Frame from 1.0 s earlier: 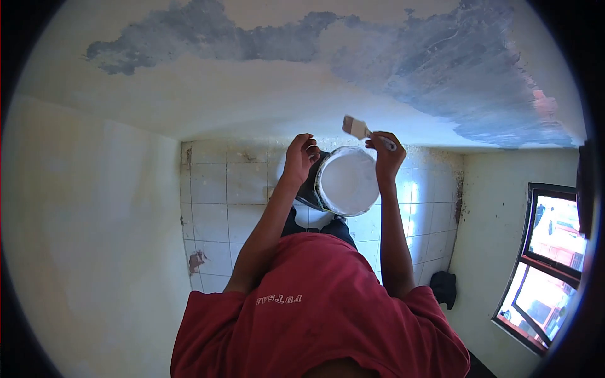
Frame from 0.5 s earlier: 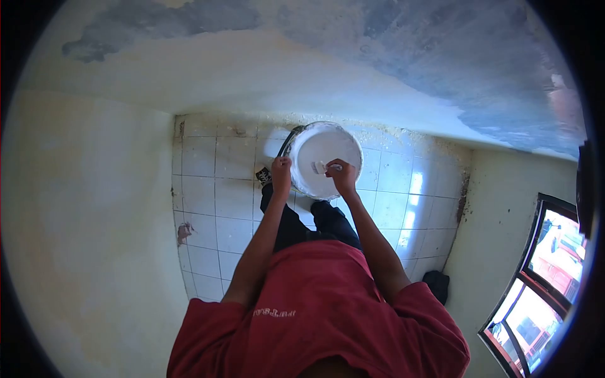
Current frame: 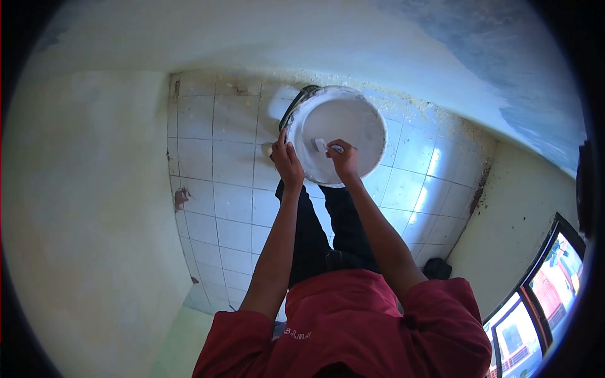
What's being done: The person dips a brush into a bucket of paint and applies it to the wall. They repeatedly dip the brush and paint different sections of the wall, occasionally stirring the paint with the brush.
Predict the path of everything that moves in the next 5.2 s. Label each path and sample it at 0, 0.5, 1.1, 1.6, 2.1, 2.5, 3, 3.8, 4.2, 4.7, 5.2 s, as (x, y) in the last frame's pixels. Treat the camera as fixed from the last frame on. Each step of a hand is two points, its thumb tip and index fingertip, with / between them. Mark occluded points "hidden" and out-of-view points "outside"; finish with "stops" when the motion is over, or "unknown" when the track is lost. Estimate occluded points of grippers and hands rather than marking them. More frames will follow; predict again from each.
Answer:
paintbrush: (327, 146) (321, 147) (331, 146) (331, 154) (339, 150) (361, 148) (371, 152) (352, 162) (349, 164) (347, 174) (346, 172)
left hand: (292, 142)/(284, 130) (286, 142)/(284, 130) (287, 142)/(283, 131) (289, 141)/(285, 130) (289, 142)/(285, 131) (293, 151)/(283, 135) (294, 164)/(281, 146) (299, 175)/(282, 148) stops
right hand: (329, 150)/(329, 148) (326, 150)/(327, 146) (335, 151)/(336, 146) (338, 159)/(338, 154) (344, 156)/(345, 153) (374, 148)/(372, 147) (387, 151)/(383, 149) (357, 193)/(359, 192) (354, 195)/(358, 195) (349, 199)/(350, 196) (351, 203)/(353, 200)

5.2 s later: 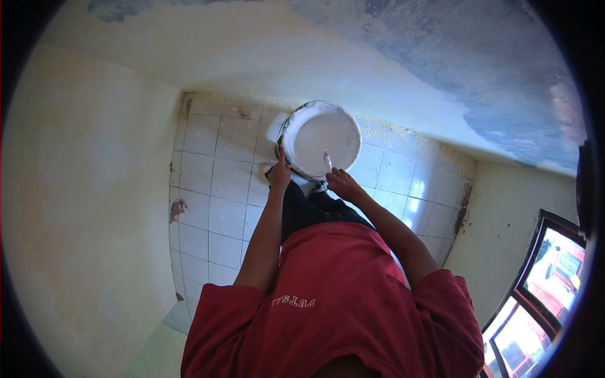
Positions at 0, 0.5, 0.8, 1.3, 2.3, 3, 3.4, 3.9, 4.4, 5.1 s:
paintbrush: (328, 163) (331, 159) (330, 166) (329, 165) (339, 157) (292, 25) outside (249, 18) (254, 51) outside
left hand: (289, 166)/(280, 145) (290, 166)/(280, 145) (289, 167)/(280, 145) (289, 166)/(280, 145) (289, 165)/(281, 146) (250, 88)/(255, 86) (212, 29)/(219, 26) (208, 47)/(214, 44) (207, 49)/(213, 47) (219, 42)/(225, 40)
right hand: (332, 188)/(333, 186) (332, 186)/(333, 185) (332, 187)/(332, 183) (333, 184)/(332, 183) (352, 161)/(352, 161) (310, 46)/(312, 45) outside (255, 33)/(258, 33) (252, 72)/(253, 67) outside

